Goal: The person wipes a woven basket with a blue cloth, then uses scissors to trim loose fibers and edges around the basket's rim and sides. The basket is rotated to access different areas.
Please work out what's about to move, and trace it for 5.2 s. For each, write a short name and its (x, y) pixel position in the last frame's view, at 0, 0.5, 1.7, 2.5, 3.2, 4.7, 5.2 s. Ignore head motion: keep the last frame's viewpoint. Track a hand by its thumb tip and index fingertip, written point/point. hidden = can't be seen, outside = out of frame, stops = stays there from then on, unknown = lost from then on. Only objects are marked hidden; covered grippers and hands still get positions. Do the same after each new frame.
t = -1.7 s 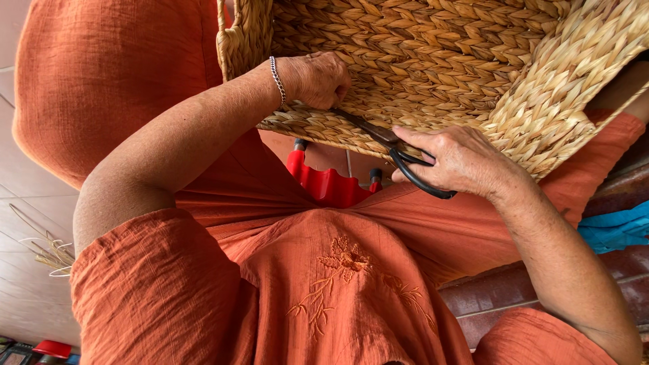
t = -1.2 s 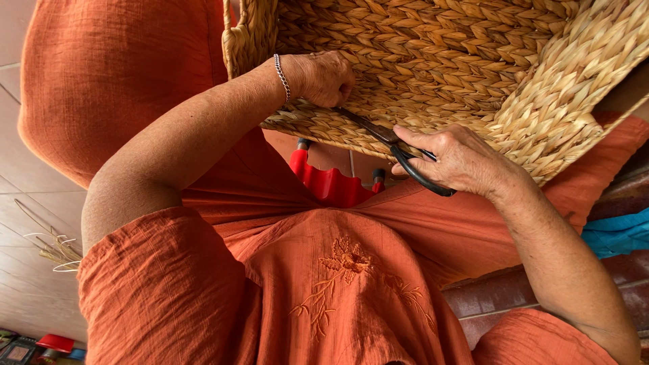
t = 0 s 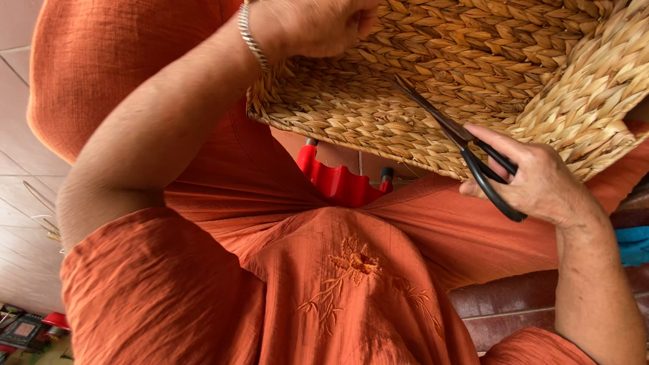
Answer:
woven rectangular basket: (451, 56) (452, 52) (437, 50) (401, 1) (396, 4) (400, 13) (393, 8)
black-handled scissors: (461, 142) (442, 163) outside outside outside (633, 195) outside
left hand: (353, 27)/(361, 27) (278, 101)/(289, 92) (272, 31)/outside outside outside outside outside
right hand: (459, 194)/(468, 129) (439, 201)/(454, 153) outside outside/(639, 169) outside outside/(602, 175) outside/(611, 151)

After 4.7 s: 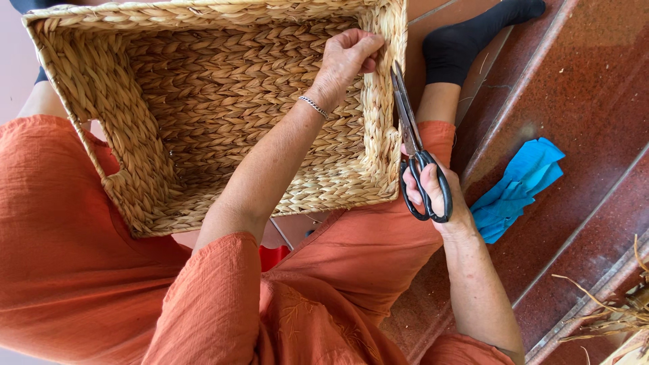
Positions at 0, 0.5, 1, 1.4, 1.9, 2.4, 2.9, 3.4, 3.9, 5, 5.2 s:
black-handled scissors: (416, 152) (409, 130) (403, 110) (397, 124) (407, 123) (406, 107) (405, 85) (403, 82) (419, 105) (432, 86) (435, 73)
left hand: (378, 41)/(376, 47) (386, 35)/(384, 44) (383, 31)/(376, 40) (363, 45)/(363, 48) (379, 4)/(380, 8) (375, 9)/(377, 12) (375, 9)/(376, 14) (374, 7)/(375, 11) (367, 18)/(373, 11) (381, 2)/(378, 10) (381, 4)/(379, 11)
right hand: (432, 167)/(404, 150) (428, 142)/(395, 133) (408, 112)/(389, 115) (394, 137)/(385, 129) (415, 137)/(396, 129) (414, 109)/(395, 113) (415, 73)/(395, 94) (405, 77)/(394, 96) (424, 111)/(408, 111) (433, 91)/(421, 98) (434, 78)/(431, 102)

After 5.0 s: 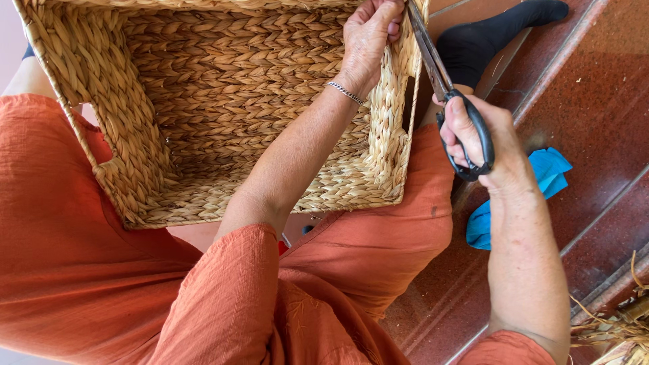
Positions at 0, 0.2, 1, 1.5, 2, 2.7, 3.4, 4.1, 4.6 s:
black-handled scissors: (449, 93) (454, 80) (454, 73) (452, 71) (455, 78) (453, 65) (451, 64) (450, 73) (466, 143)
right hand: (452, 100)/(435, 104) (454, 86)/(446, 110) (447, 87)/(446, 81) (441, 82)/(457, 108) (443, 95)/(450, 88) (444, 70)/(442, 83) (439, 71)/(443, 95) (439, 82)/(439, 90) (477, 164)/(454, 145)

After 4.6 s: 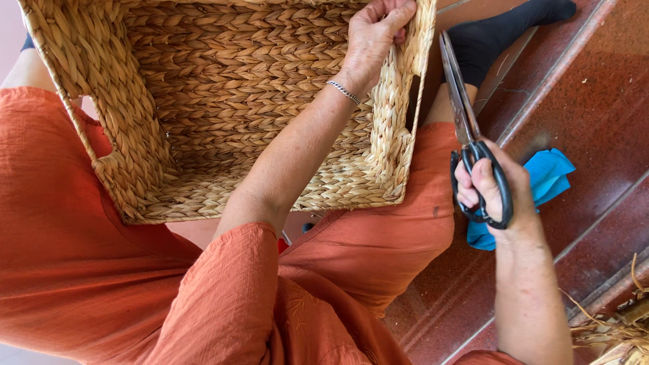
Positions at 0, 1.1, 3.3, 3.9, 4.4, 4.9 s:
woven rectangular basket: (233, 89) (262, 114) hidden (273, 120) stops
black-handled scissors: (469, 144) (453, 176) (417, 211) (411, 193) (397, 168) (389, 148)
left hand: outside/(408, 7) (241, 140)/(241, 132) unknown
right hand: (481, 165)/(457, 145) (435, 181)/(442, 158) (407, 233)/(409, 196) (411, 202)/(414, 218) (396, 163)/(392, 175) (384, 143)/(382, 155)

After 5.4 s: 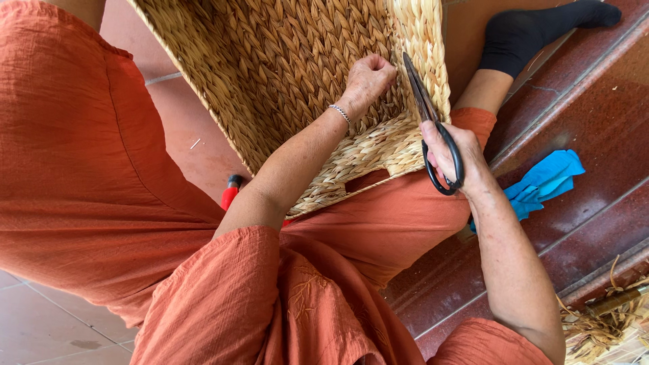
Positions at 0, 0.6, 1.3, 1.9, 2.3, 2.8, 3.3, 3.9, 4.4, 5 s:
woven rectangular basket: (311, 76) (309, 72) (309, 74) (308, 72) (309, 67) (309, 67) (305, 65) (307, 64) (308, 65) (324, 61)
black-handled scissors: (431, 124) (442, 142) (425, 113) (417, 106) (423, 117) (434, 140) (439, 105) (428, 70) (421, 75) (431, 123)
left hand: (393, 71)/(392, 71) (404, 37)/(402, 43) (399, 31)/(392, 35) (397, 33)/(393, 39) (382, 47)/(378, 46) (380, 13)/(377, 13) outside outside outside (353, 14)/(360, 17)
right hand: (426, 124)/(423, 139) (443, 139)/(428, 144) (427, 108)/(413, 123) (410, 104)/(408, 131) (413, 122)/(415, 142) (440, 148)/(422, 139) (446, 111)/(425, 107) (440, 66)/(411, 79) (413, 82)/(406, 88) (436, 143)/(421, 119)

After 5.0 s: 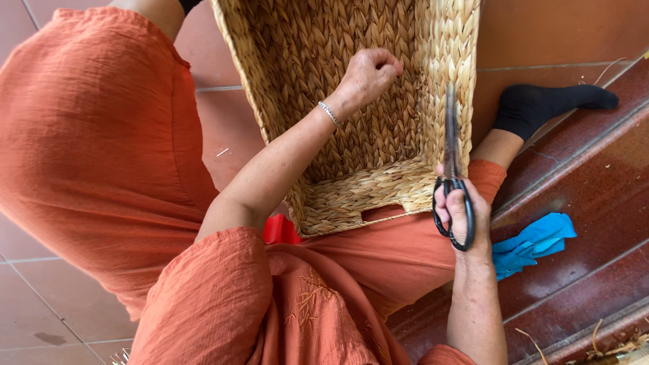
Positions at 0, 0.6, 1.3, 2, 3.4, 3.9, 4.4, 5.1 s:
woven rectangular basket: (355, 96) (355, 96) (362, 128) (401, 146) (400, 171) (408, 161) (348, 139) (352, 137)
black-handled scissors: (451, 174) (512, 204) (501, 193) (537, 283) (514, 289) (517, 262) (453, 195) (373, 226)
left hand: (391, 71)/(397, 75) (254, 77)/(194, 33) (270, 147)/(265, 97) (297, 117)/(300, 112) (289, 149)/(275, 154) (297, 140)/(301, 135) unknown
right hand: (456, 193)/(440, 169) (512, 203)/(500, 194) (513, 206)/(505, 179) (537, 325)/(530, 257) (526, 322)/(517, 260) (545, 260)/(522, 228) (466, 212)/(450, 191) (374, 255)/(377, 208)

